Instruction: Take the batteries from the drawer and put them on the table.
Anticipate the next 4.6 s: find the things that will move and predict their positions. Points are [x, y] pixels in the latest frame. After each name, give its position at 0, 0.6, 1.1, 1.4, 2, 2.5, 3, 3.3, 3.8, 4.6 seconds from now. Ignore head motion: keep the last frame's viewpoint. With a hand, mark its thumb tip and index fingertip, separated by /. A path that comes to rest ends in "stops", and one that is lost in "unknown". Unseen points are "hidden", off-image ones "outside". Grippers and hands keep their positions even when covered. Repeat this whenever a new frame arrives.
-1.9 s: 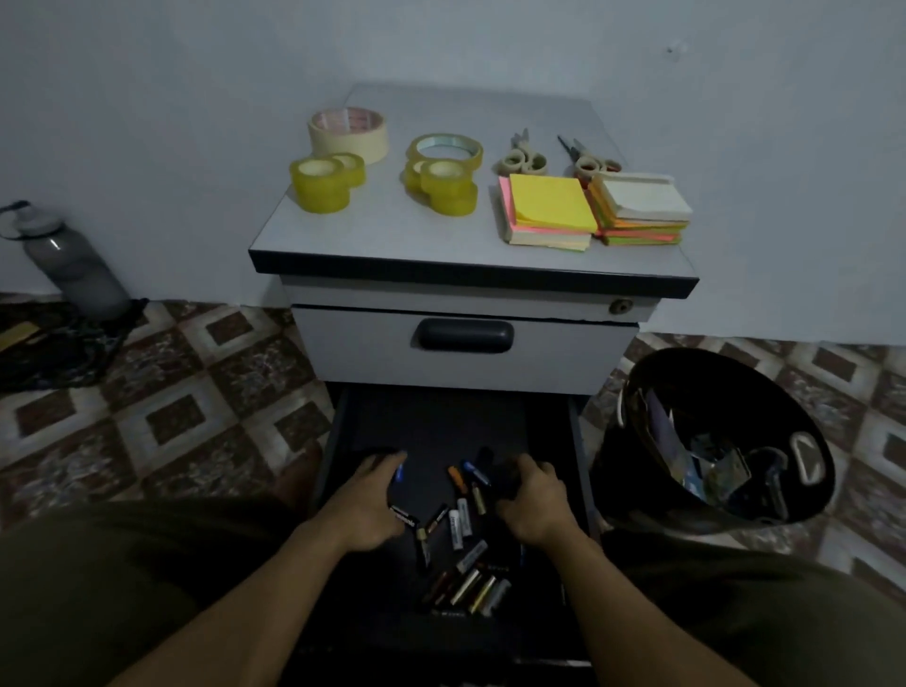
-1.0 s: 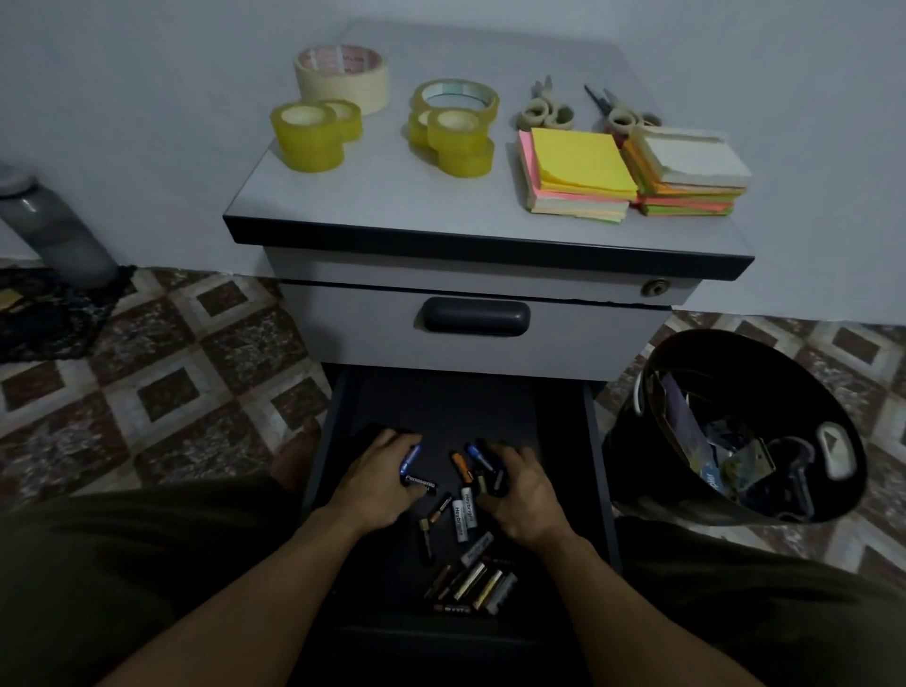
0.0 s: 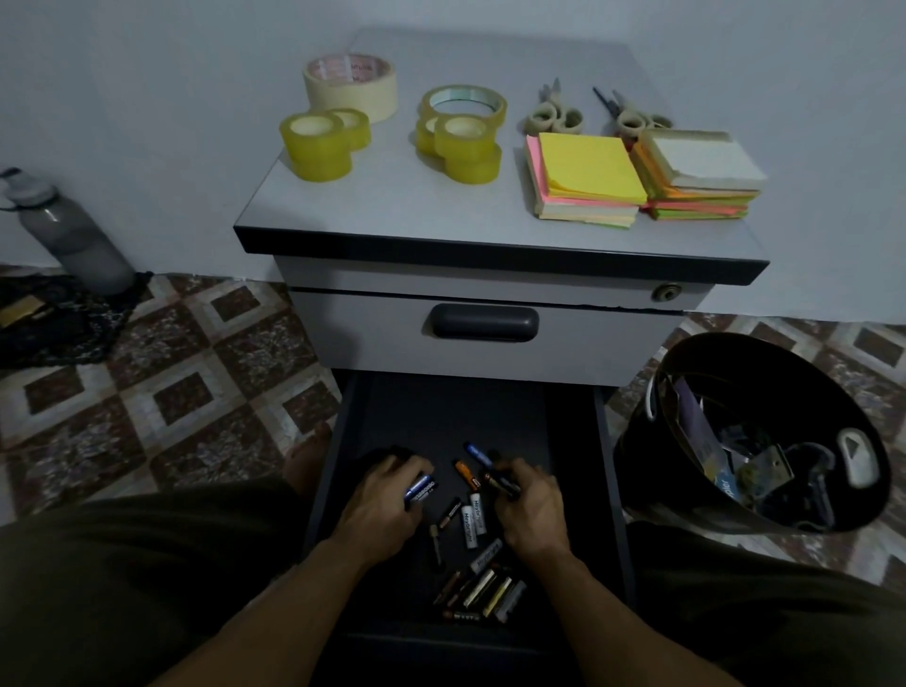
blue and black batteries: [419, 489] [426, 486] [421, 478] [423, 449] [350, 262] [352, 69] [381, 129] stops
blue and gold batteries: [503, 484] [502, 480] [499, 476] [494, 452] [521, 268] [455, 80] [420, 121] [417, 113] [412, 106] [410, 113]
left hand: [417, 504]/[432, 476] [421, 499]/[426, 484] [431, 486]/[437, 475] [431, 459]/[437, 446] [347, 283]/[347, 266] [363, 77]/[368, 68] [400, 115]/[401, 93] [394, 114]/[397, 84] [385, 108]/[391, 86] [366, 103]/[362, 87]
right hand: [501, 496]/[491, 467] [499, 487]/[495, 467] [493, 483]/[491, 466] [494, 465]/[490, 449] [533, 284]/[519, 255] [463, 72]/[457, 73] [417, 98]/[427, 98] [422, 99]/[428, 90] [411, 82]/[420, 79] [408, 121]/[425, 104]

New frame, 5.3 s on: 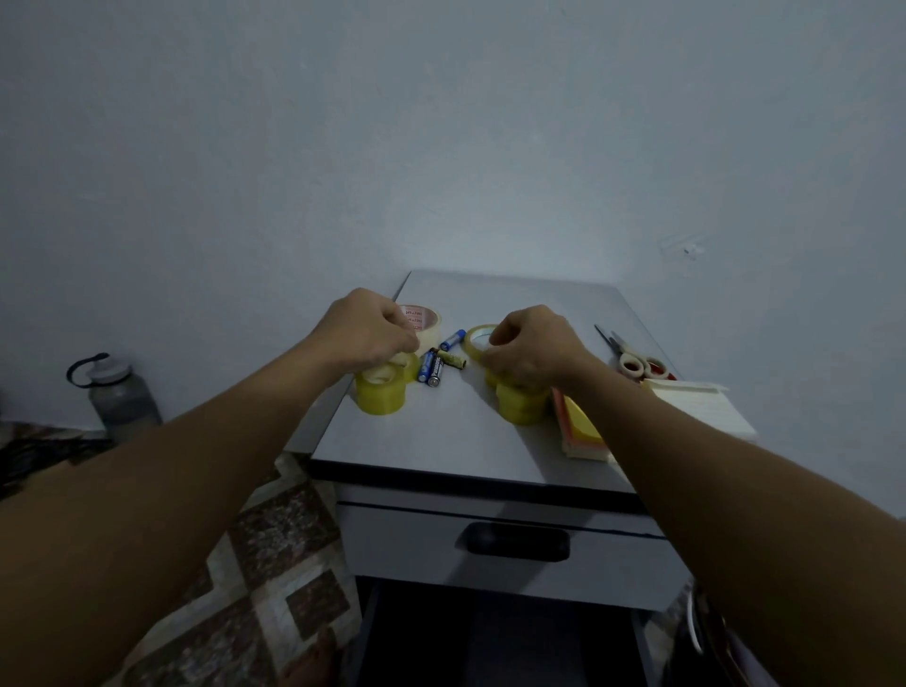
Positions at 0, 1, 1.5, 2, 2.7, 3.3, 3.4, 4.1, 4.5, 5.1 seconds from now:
left hand: [417, 342]/[414, 338] outside/[474, 673] outside outside outside outside outside outside outside outside
right hand: [480, 348]/[491, 339] outside/[551, 683] outside outside outside outside outside outside outside outside

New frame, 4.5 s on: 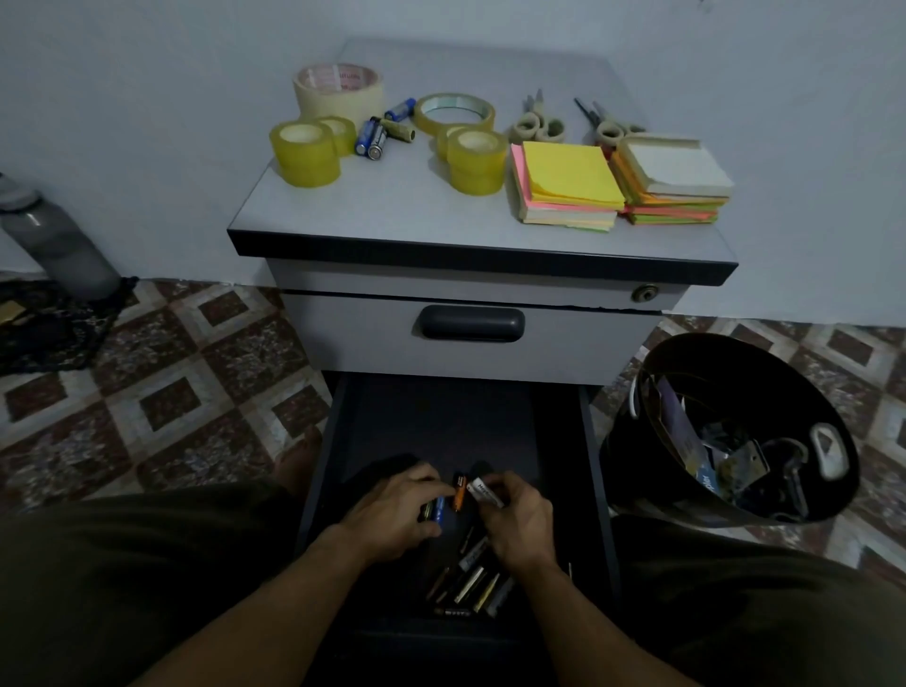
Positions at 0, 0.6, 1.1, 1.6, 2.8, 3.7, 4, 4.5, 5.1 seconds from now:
blue and dark green batteries: [433, 510] [428, 480] [348, 289] [362, 65] [385, 150] [393, 153] stops
white batteries: [486, 492] [476, 468] [489, 304] [428, 41] [414, 125] stops
brown and copper batteries: hidden hidden hidden hidden hidden [442, 602] [442, 602] [446, 578] [430, 516]
blue and orange batteries: [505, 559] [505, 559] [505, 559] [505, 559] [505, 559] [505, 559] [503, 548] [500, 534] [504, 508]
left hand: [443, 525]/[459, 484] [447, 503]/[447, 459] [386, 335]/[377, 272] [384, 97]/[380, 60] [388, 141]/[397, 105] [392, 351]/[396, 325] [438, 531]/[442, 478] [449, 603]/[456, 522] [428, 527]/[440, 500]
right hand: [484, 495]/[478, 485] [467, 469]/[478, 470] [496, 314]/[499, 308] [446, 47]/[444, 47] [436, 104]/[432, 99] [517, 361]/[512, 346] [488, 541]/[488, 507] [489, 535]/[494, 512] [504, 522]/[503, 495]

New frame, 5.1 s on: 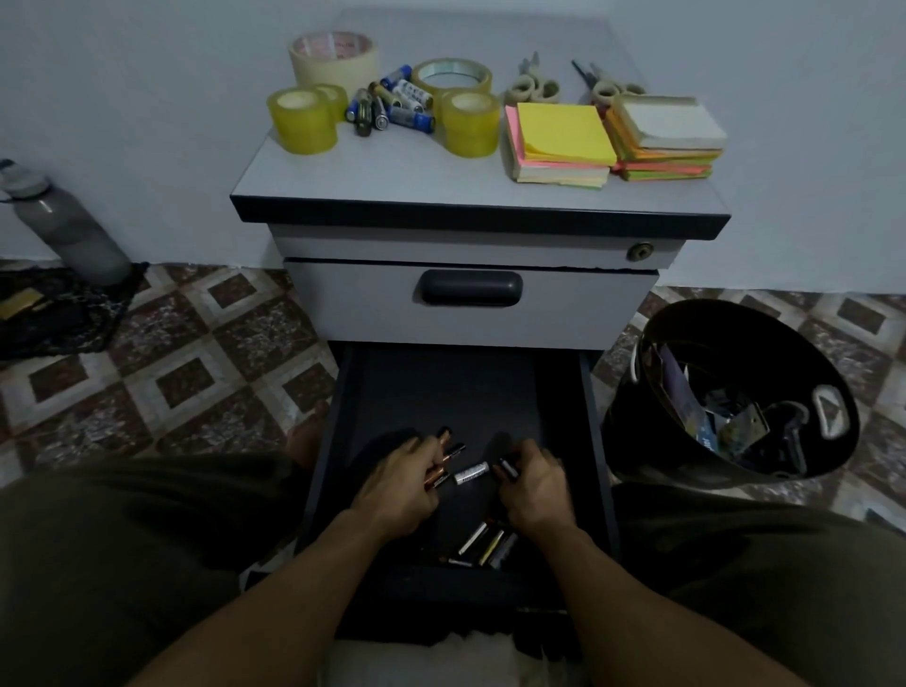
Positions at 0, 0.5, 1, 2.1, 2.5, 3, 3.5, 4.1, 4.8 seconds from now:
brown and copper batteries: [435, 476] [431, 477] [409, 448] [311, 38] [359, 58] [361, 82] [364, 84] [366, 95] [366, 95]
blue and orange batteries: [507, 469] [503, 466] [495, 450] outside [421, 34] [410, 74] [409, 85] stops
left hand: [434, 488]/[444, 463] [423, 486]/[432, 475] [415, 465]/[417, 445] [338, 44]/[325, 3] [362, 59]/[360, 36] [374, 84]/[368, 56] [375, 70]/[364, 53] [359, 125]/[351, 120] [464, 550]/[474, 482]
right hand: [507, 483]/[506, 458] [501, 473]/[497, 464] [483, 448]/[490, 447] [460, 33]/[461, 16] [422, 50]/[431, 48] [407, 79]/[418, 69] [421, 65]/[426, 59] [521, 147]/[520, 140] [496, 530]/[505, 467]

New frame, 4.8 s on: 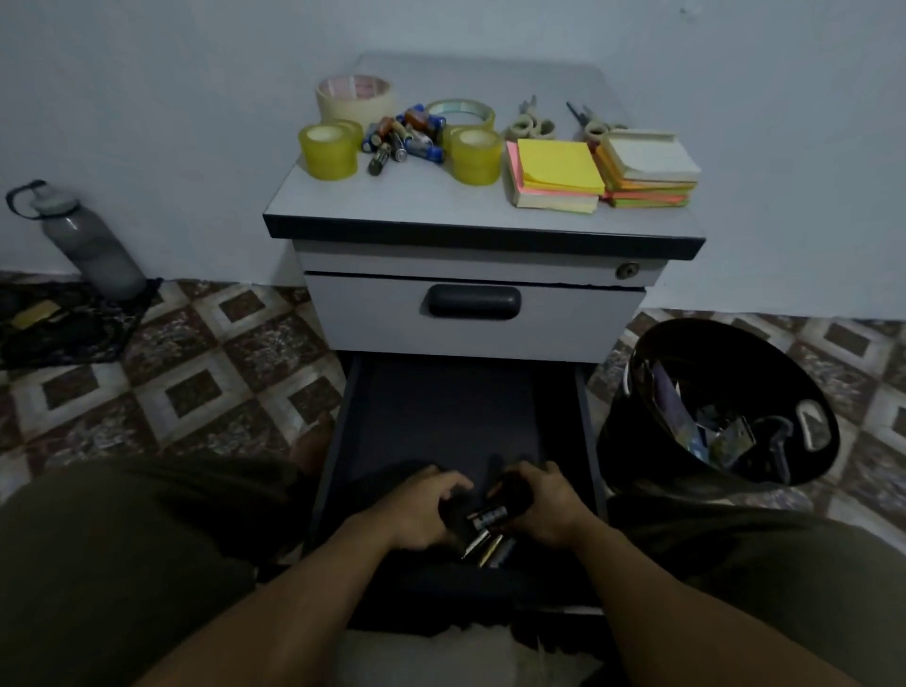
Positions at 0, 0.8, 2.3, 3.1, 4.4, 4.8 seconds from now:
black and silver batteries: [476, 543] [469, 502] [444, 469] [437, 442] [394, 110] [392, 122]
orange and white batteries: [491, 511] [493, 485] [494, 465] [477, 452] [456, 77] [446, 108]
left hand: [464, 550]/[473, 487] [471, 507]/[474, 489] [444, 473]/[442, 467] [436, 454]/[439, 444] [387, 99]/[377, 100] [398, 121]/[391, 102]
right hand: [494, 532]/[503, 473] [498, 499]/[500, 474] [486, 471]/[488, 467] [467, 456]/[476, 460] [464, 85]/[480, 93] [443, 108]/[467, 111]

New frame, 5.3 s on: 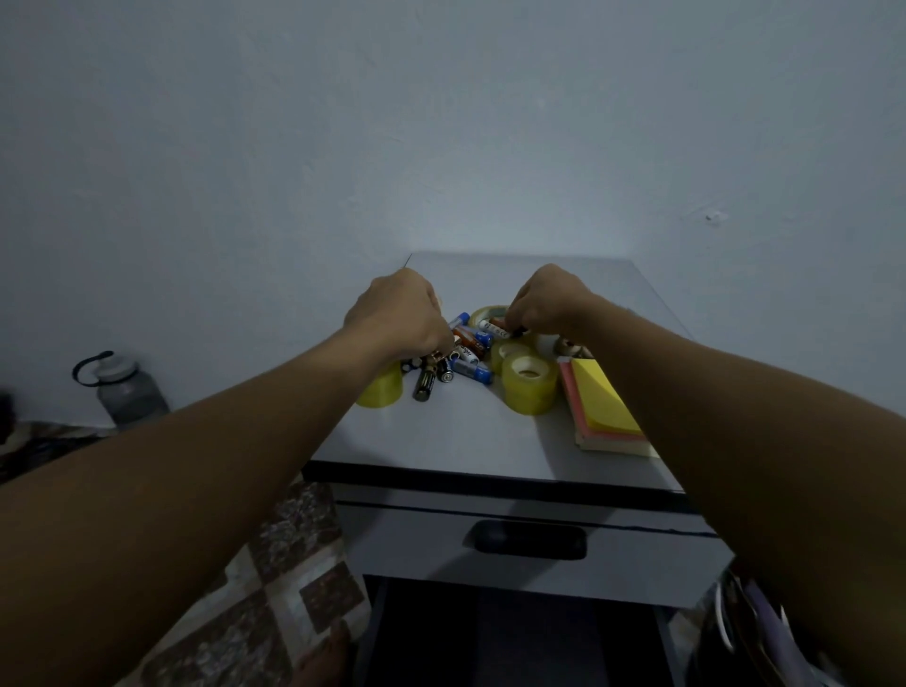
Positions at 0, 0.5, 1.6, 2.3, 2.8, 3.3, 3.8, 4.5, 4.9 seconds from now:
left hand: [452, 348]/[434, 329] [415, 296]/[414, 296] outside outside outside outside outside outside outside
right hand: [503, 319]/[519, 314] [547, 276]/[538, 275] outside outside outside outside outside outside outside

